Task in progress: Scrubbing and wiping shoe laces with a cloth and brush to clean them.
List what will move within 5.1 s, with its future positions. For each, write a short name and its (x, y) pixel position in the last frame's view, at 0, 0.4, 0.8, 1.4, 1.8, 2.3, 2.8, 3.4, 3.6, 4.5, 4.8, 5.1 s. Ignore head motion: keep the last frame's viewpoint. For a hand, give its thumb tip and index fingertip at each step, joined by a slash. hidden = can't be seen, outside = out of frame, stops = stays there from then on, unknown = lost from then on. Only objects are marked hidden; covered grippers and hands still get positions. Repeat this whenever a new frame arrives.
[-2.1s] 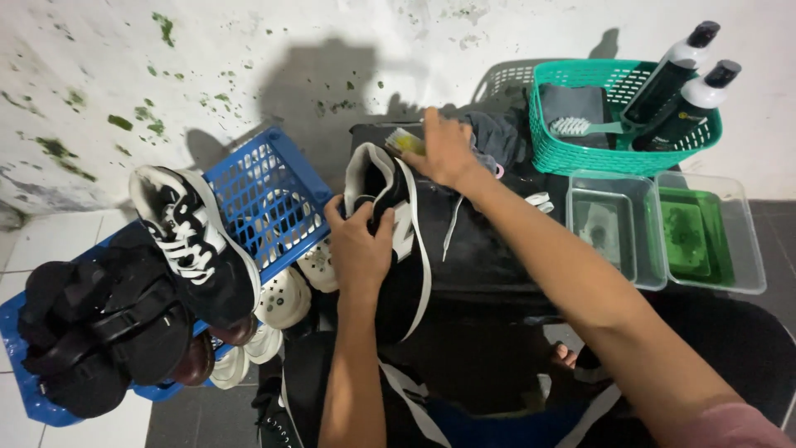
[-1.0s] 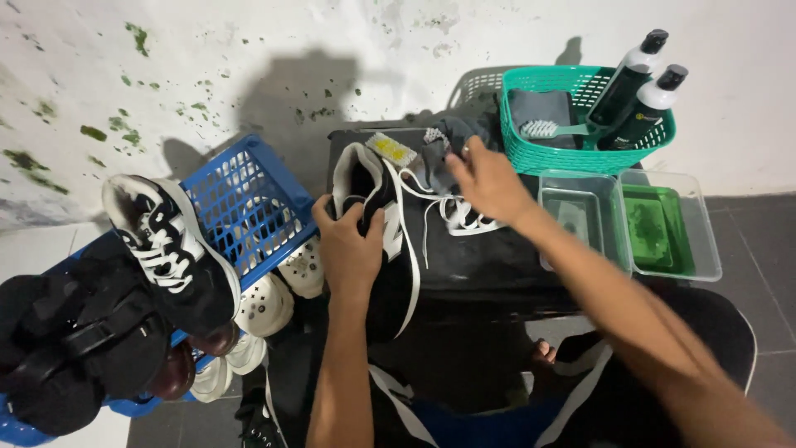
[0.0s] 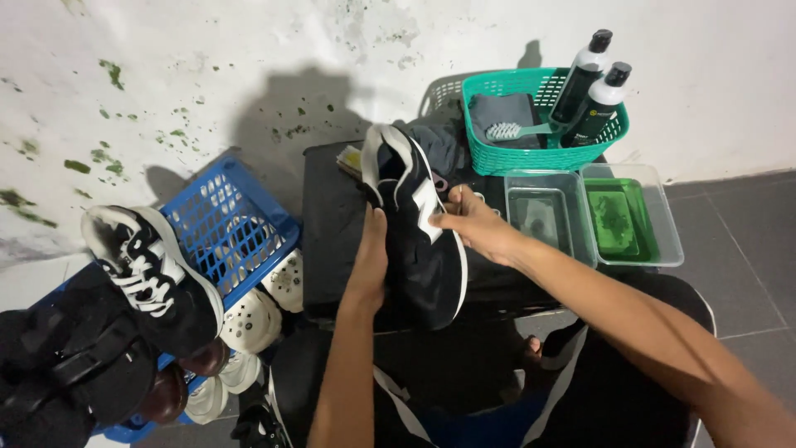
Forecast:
black and white sneaker: (417, 224) (391, 214) (382, 207) (379, 216) (366, 204) (365, 201) (382, 200) (397, 205) (396, 208) (393, 203) (396, 195) (400, 190)
white shoelace: (478, 200) (457, 228) (452, 248) (448, 253) (457, 232) (463, 233) (462, 239) (464, 233) (464, 230) (463, 221) (459, 226) (463, 229)
left hand: (379, 210)/(372, 197) (393, 214)/(348, 197) (390, 201)/(348, 191) (381, 221)/(343, 212) (347, 221)/(322, 205) (334, 216)/(313, 200) (357, 217)/(334, 198) (380, 220)/(360, 203) (383, 221)/(379, 209) (417, 217)/(406, 220) (395, 206)/(395, 210) (404, 207)/(410, 206)
right hand: (433, 220)/(454, 204) (462, 178)/(467, 196) (443, 218)/(422, 216) (421, 234)/(414, 238) (463, 198)/(452, 197) (411, 197)/(417, 187) (431, 211)/(429, 198) (436, 233)/(430, 234) (430, 234)/(423, 234) (427, 234)/(423, 231) (427, 220)/(421, 213) (431, 214)/(427, 210)

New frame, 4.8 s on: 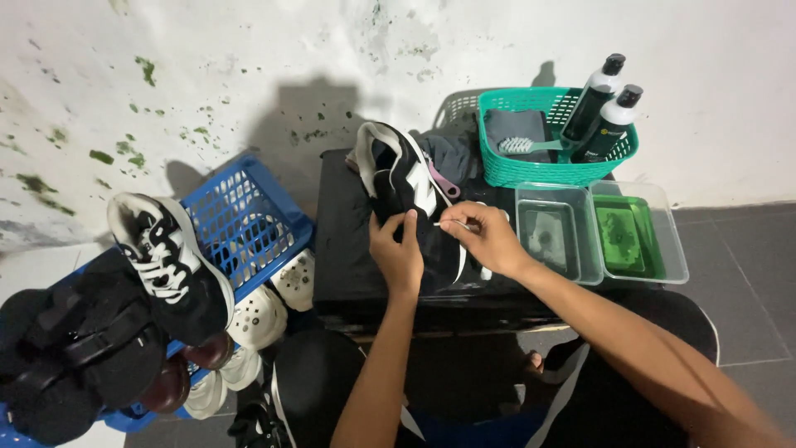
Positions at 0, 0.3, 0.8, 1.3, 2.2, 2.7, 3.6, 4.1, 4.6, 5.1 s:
white shoelace: (473, 231) (475, 236) (476, 243) (481, 227) (482, 248) (483, 251) (494, 220) (481, 252) stops
left hand: (411, 210)/(410, 214) (420, 212)/(425, 211) (422, 229)/(428, 222) (422, 227)/(432, 226) (428, 233)/(431, 226) (430, 231)/(425, 229) (427, 229)/(423, 229) (426, 226)/(420, 219) (431, 231)/(421, 235) (422, 228)/(425, 227)
right hand: (441, 224)/(436, 218) (445, 219)/(441, 215) (445, 222)/(442, 222) (447, 225)/(445, 228) (446, 234)/(451, 234) (443, 235)/(439, 221) (439, 236)/(437, 229) (444, 230)/(440, 227) stops

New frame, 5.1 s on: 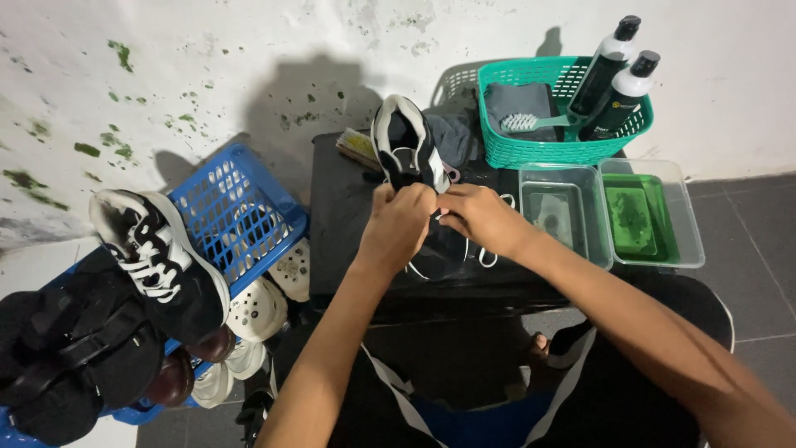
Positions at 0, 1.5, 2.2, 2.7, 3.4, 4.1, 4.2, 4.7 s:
left hand: (420, 215)/(422, 215) (416, 201)/(422, 210) (413, 202)/(423, 212) (409, 201)/(423, 209) (422, 200)/(414, 218) (449, 235)/(381, 176) (450, 236)/(377, 181) (452, 233)/(384, 180)
right hand: (440, 219)/(443, 217) (440, 217)/(435, 210) (430, 211)/(432, 214) (426, 214)/(439, 216) (433, 216)/(425, 214) (420, 208)/(417, 207) (420, 209)/(418, 208) (418, 199)/(417, 198)

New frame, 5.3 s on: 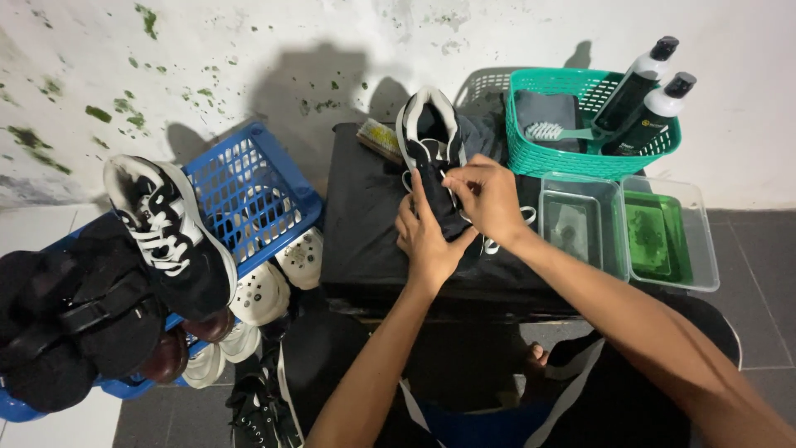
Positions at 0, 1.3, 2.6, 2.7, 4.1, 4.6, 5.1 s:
white shoelace: (493, 234) (480, 221) (466, 216) (466, 217) (504, 202) stops
left hand: (473, 229)/(410, 172) (464, 217)/(416, 167) (442, 209)/(417, 202) (438, 209)/(416, 205) (428, 203)/(411, 188) (434, 232)/(413, 186) (431, 229)/(413, 184)
right hand: (444, 181)/(445, 183) (448, 179)/(438, 181) (448, 198)/(445, 204) (447, 200)/(446, 206) (438, 211)/(430, 209) (437, 207)/(424, 209) (433, 211)/(422, 209)

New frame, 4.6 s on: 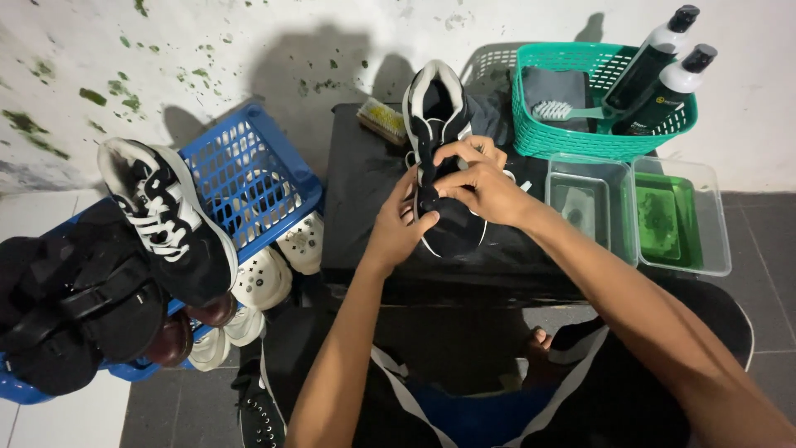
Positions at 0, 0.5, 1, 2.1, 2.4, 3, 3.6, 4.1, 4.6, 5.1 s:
white shoelace: (510, 184) (511, 187) (507, 186) (452, 185) (445, 191) (442, 185) (445, 185) (444, 184) (436, 196) (425, 205)
left hand: (437, 215)/(415, 169) (434, 213)/(416, 166) (437, 217)/(416, 170) (430, 207)/(418, 224) (440, 212)/(414, 216) (431, 206)/(423, 217) (438, 207)/(432, 205) (428, 206)/(424, 219) (432, 210)/(415, 215) (399, 216)/(393, 236)
right hand: (440, 190)/(428, 192) (437, 195)/(425, 192) (439, 203)/(441, 187) (446, 204)/(445, 177) (447, 204)/(453, 181) (442, 195)/(446, 193) (442, 195)/(431, 200) (434, 195)/(436, 196) (438, 205)/(446, 195) (438, 207)/(449, 199)

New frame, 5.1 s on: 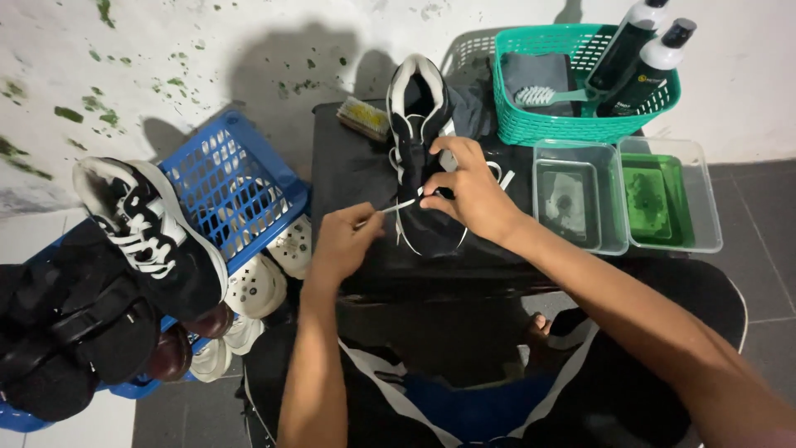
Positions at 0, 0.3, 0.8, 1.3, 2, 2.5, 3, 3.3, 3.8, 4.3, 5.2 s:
white shoelace: (408, 203) (408, 203) (409, 205) (412, 198) (405, 205) (415, 196) (415, 197) (416, 199) (437, 201) (441, 203) (448, 201)
left hand: (382, 216)/(378, 236) (407, 207)/(387, 182) (402, 213)/(391, 237) (417, 206)/(407, 212) (414, 205)/(404, 218) (423, 205)/(415, 211) (420, 206)/(411, 222) (414, 210)/(400, 229) (412, 209)/(395, 213) (409, 207)/(396, 230) (412, 210)/(401, 232)
right hand: (421, 203)/(432, 195) (418, 205)/(423, 189) (412, 186)/(422, 190) (408, 187)/(419, 182) (409, 194)/(414, 190) (413, 201)/(419, 200) (416, 193)/(421, 194) (414, 188)/(417, 188) (437, 181)/(437, 169) (426, 201)/(425, 194) (435, 196)/(429, 188)

